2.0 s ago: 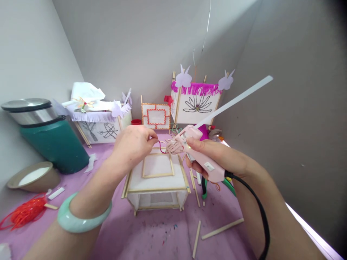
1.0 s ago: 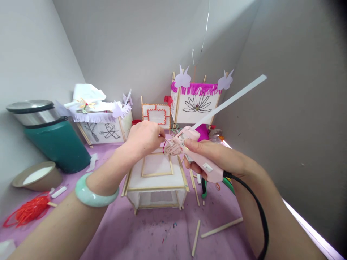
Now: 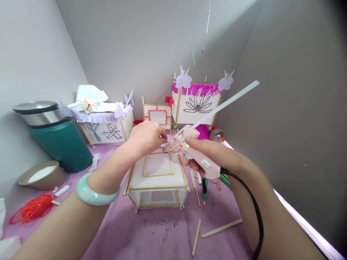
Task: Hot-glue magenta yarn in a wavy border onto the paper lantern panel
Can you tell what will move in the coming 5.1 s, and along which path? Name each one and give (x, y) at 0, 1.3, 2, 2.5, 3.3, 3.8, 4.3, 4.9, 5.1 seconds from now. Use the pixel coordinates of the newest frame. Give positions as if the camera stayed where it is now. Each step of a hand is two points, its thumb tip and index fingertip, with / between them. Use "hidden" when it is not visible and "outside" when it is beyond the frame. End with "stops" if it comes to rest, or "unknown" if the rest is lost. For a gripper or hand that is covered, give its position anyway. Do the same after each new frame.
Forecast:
ball of magenta yarn: (164, 148) (160, 149) (160, 151) (159, 152) (158, 151) (158, 151) (157, 152) (159, 151) (160, 151)
left hand: (163, 139)/(167, 140) (156, 149)/(159, 153) (154, 151)/(158, 156) (153, 152)/(154, 157) (151, 150)/(152, 156) (151, 150)/(152, 156) (150, 150)/(151, 156) (152, 151)/(155, 157) (154, 153)/(158, 158)

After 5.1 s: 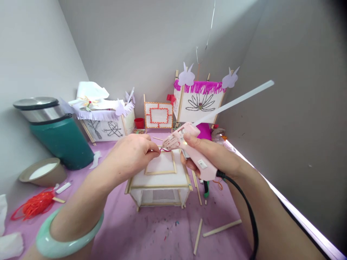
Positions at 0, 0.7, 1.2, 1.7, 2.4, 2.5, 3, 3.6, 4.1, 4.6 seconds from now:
ball of magenta yarn: (162, 149) (164, 151) (164, 152) (163, 153) (163, 154) (163, 154) (163, 154) (161, 156) (136, 153) (149, 155)
left hand: (156, 151)/(159, 157) (158, 153)/(163, 159) (158, 153)/(164, 159) (159, 154)/(160, 156) (159, 155)/(162, 160) (159, 155)/(163, 160) (159, 156)/(161, 162) (160, 155)/(156, 153) (145, 158)/(145, 156) (143, 149)/(145, 156)

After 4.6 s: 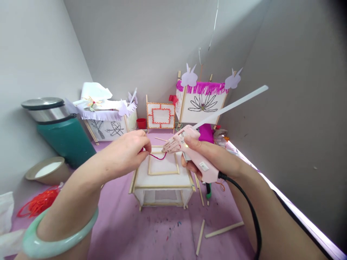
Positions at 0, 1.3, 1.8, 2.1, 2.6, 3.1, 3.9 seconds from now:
pink hot glue gun: (192, 150) (191, 151) (190, 152) (189, 152) (191, 152) (200, 147) (195, 148)
ball of magenta yarn: (152, 155) (153, 151) (155, 150) (156, 151) (156, 151) (157, 147) (162, 145)
left hand: (147, 149)/(148, 156) (149, 144)/(151, 149) (150, 144)/(153, 150) (150, 146)/(153, 151) (150, 146)/(153, 150) (152, 142)/(155, 145) (161, 137)/(162, 140)

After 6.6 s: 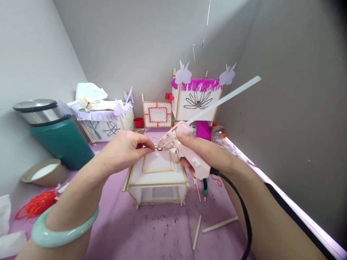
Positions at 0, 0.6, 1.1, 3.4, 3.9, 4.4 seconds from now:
pink hot glue gun: (185, 147) (183, 146) (185, 146) hidden (171, 147) (166, 146)
ball of magenta yarn: (157, 149) (158, 150) (156, 149) (135, 144) stops
left hand: (151, 149)/(155, 152) (154, 152)/(157, 155) (152, 152)/(155, 155) (142, 146)/(143, 151) (140, 148)/(143, 152) (141, 149)/(142, 153)
right hand: (175, 129)/(181, 163) (172, 132)/(173, 160) (174, 130)/(174, 159) unknown

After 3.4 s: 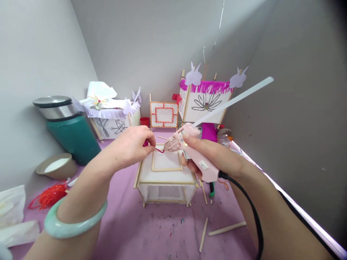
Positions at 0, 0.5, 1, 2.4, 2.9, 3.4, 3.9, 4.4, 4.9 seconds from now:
pink hot glue gun: hidden (185, 147) (180, 146) (181, 146) (188, 143) (195, 141) (197, 142) (191, 145) (188, 146)

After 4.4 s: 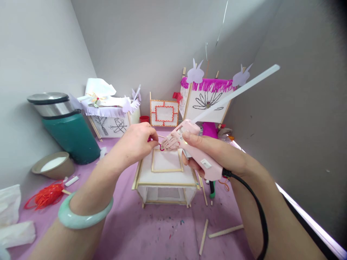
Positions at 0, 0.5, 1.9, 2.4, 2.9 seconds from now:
ball of magenta yarn: (150, 139) (150, 140) (144, 141) (146, 142) (146, 146)
left hand: (157, 140)/(157, 144) (157, 142)/(157, 144) (153, 147)/(153, 142) (157, 150)/(159, 146) (156, 153)/(161, 152)

